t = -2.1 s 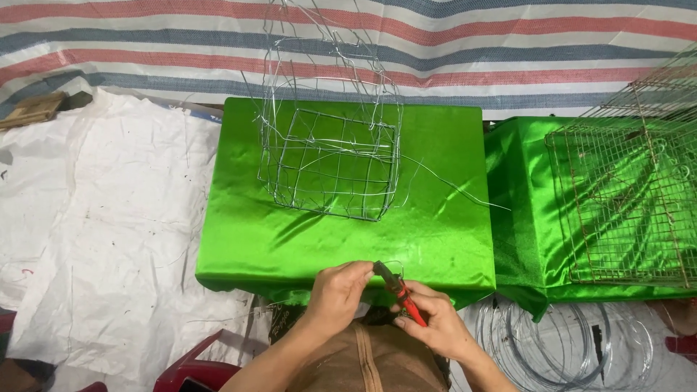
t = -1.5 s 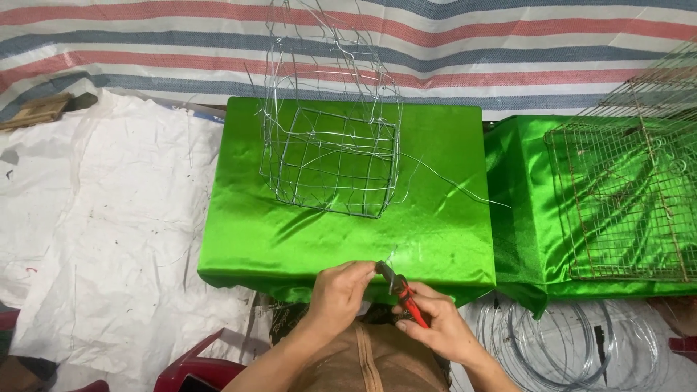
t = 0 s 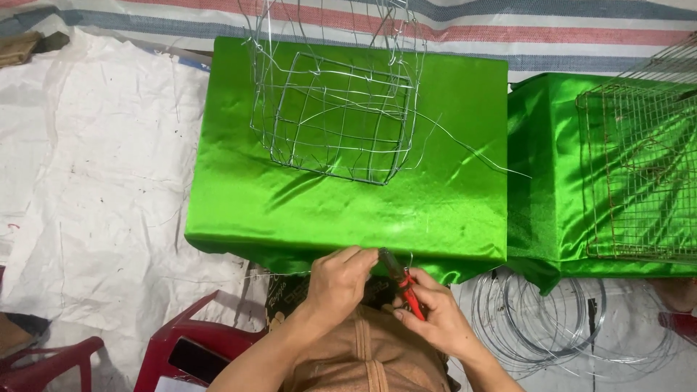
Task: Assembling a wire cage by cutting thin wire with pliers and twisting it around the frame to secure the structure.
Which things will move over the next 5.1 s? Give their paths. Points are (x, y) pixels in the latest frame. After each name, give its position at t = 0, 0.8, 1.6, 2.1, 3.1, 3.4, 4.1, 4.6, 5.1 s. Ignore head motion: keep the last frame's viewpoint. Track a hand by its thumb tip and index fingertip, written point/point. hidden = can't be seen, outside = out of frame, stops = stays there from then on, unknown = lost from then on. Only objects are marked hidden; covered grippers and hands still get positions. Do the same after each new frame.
red and black pliers: (404, 284) (406, 284) (406, 317) (412, 293) (415, 296) (413, 293) (412, 284) (423, 285) (406, 284)
thin silver wire piece: (378, 252) (378, 255) (372, 285) (383, 264) (386, 267) (385, 261) (383, 254) (387, 261) (376, 254)
left hand: (370, 257)/(376, 258) (369, 263)/(377, 259) (368, 296)/(366, 314) (379, 272)/(377, 292) (383, 271)/(382, 290) (383, 268)/(382, 288) (375, 263)/(385, 261) (375, 271)/(388, 269) (366, 257)/(378, 253)
right hand: (395, 314)/(395, 308) (396, 308)/(396, 284) (400, 352)/(387, 328) (402, 324)/(396, 312) (407, 331)/(406, 328) (405, 322)/(399, 313) (403, 321)/(395, 301) (412, 318)/(405, 301) (391, 311)/(395, 293)

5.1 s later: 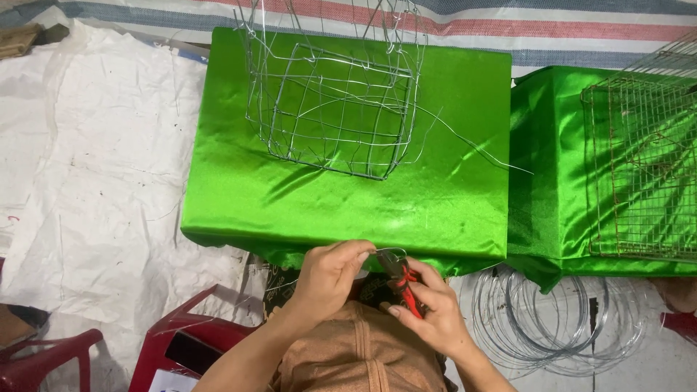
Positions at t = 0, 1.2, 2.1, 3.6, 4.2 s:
red and black pliers: (404, 281) (395, 288) (397, 275) (435, 213) (435, 213)
thin silver wire piece: (375, 250) (356, 222) (368, 245) (380, 241) (387, 267)
left hand: (364, 253)/(376, 249) (348, 224)/(356, 219) (362, 250)/(372, 247) (357, 247)/(374, 229) (386, 272)/(387, 270)
right hand: (389, 309)/(394, 290) (386, 321)/(382, 301) (386, 300)/(389, 286) (394, 247)/(373, 258) (411, 262)/(397, 280)

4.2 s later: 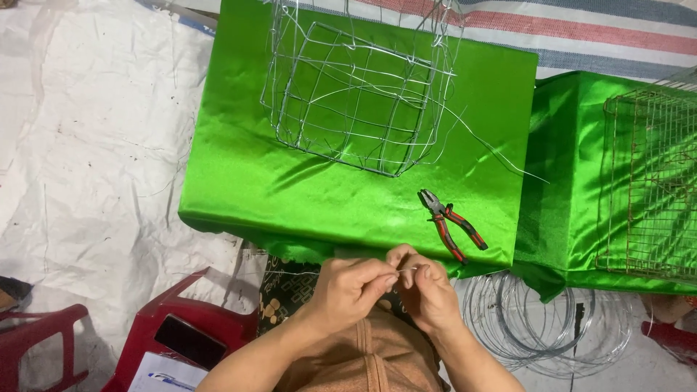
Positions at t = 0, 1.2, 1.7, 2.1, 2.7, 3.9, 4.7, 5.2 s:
thin silver wire piece: (396, 272) (376, 267) (393, 271) (391, 258) (405, 263) (398, 273) (401, 281) (396, 283)
left hand: (396, 278)/(398, 276) (361, 266)/(369, 257) (384, 264)/(388, 263) (375, 257)/(389, 247) (395, 271)/(405, 269) (391, 274)/(397, 288) (396, 287)/(394, 293) (389, 291)/(391, 302)
right hand: (422, 269)/(405, 285) (397, 277)/(396, 261) (400, 276)/(397, 275) (407, 268)/(402, 259) (413, 261)/(412, 249) (437, 266)/(429, 260) (408, 250)/(400, 272) (383, 259)/(387, 278)

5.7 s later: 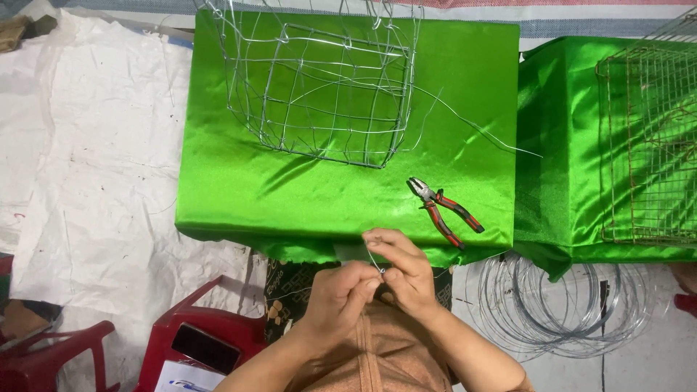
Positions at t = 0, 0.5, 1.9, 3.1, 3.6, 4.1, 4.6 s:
thin silver wire piece: (381, 272) (377, 275) (379, 286) (375, 281) (364, 262) (369, 262) (363, 262)
left hand: (374, 279)/(376, 290) (373, 287)/(355, 243) (372, 292)/(368, 264) (377, 298)/(358, 245) (360, 270)/(349, 257) (363, 271)/(361, 260) (358, 264)/(358, 262)
right hand: (388, 272)/(366, 246) (382, 283)/(361, 243) (385, 298)/(344, 269) (385, 293)/(363, 282) (372, 267)/(363, 262) (370, 280)/(357, 255) (361, 264)/(354, 257)

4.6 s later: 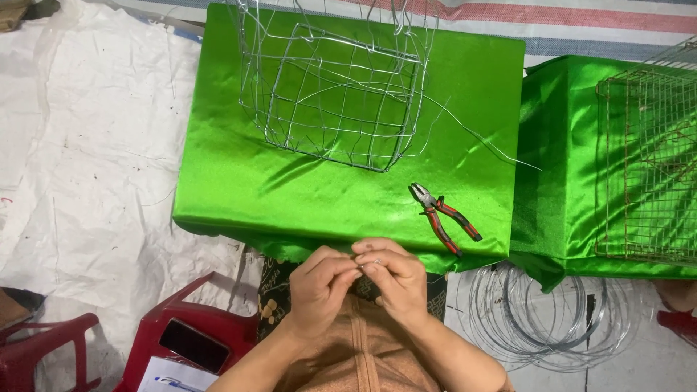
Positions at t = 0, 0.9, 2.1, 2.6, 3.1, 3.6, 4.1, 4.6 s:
thin silver wire piece: (365, 265) (366, 265) (363, 262) (371, 260) (382, 259) (382, 289) (390, 272) (407, 285)
left hand: (359, 267)/(360, 265) (366, 272)/(366, 262) (360, 266)/(362, 228) (365, 270)/(376, 250) (366, 271)/(378, 260) (354, 289)/(372, 285) (372, 280)/(380, 271) (407, 291)/(406, 297)
right hand: (363, 266)/(356, 259) (365, 268)/(358, 261) (367, 267)/(357, 262) (382, 256)/(371, 270) (382, 263)/(374, 275) (406, 289)/(414, 307) (405, 269)/(386, 256) (417, 287)/(398, 276)

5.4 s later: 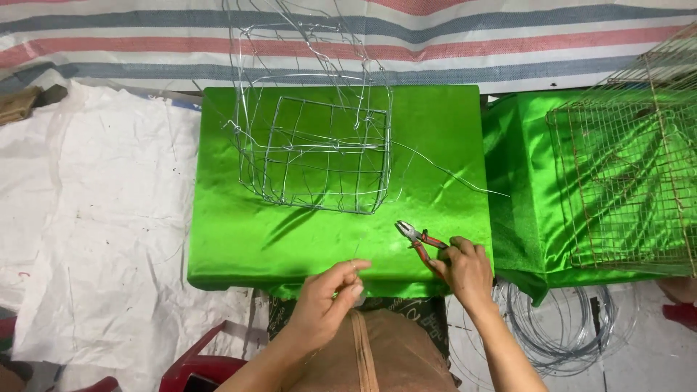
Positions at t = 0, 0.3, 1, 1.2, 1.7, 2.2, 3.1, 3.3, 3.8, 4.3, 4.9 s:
red and black pliers: (423, 244) (424, 245) (429, 244) (457, 255) (387, 291) (394, 292) (423, 270) (407, 279) (409, 289) (412, 282) (405, 290)
thin silver wire piece: (355, 274) (356, 263) (338, 257) (336, 253) (352, 275) (361, 275) (373, 267) (371, 268) (374, 281) (370, 276) (373, 273)
left hand: (358, 287)/(370, 265) (358, 275)/(368, 253) (339, 266)/(348, 243) (337, 264)/(348, 240) (352, 280)/(371, 266) (364, 285)/(383, 255) (357, 283)/(370, 280) (358, 281)/(371, 278) (366, 293)/(380, 301) (356, 290)/(369, 289) (371, 280)/(374, 291)
right hand: (431, 264)/(443, 256) (428, 268)/(438, 263) (437, 267)/(441, 272) (462, 299)/(447, 280) (396, 322)/(381, 311) (400, 320)/(388, 312) (420, 298)/(409, 277) (411, 306)/(398, 292) (409, 308)/(402, 301) (410, 314)/(405, 305) (403, 318)/(397, 310)

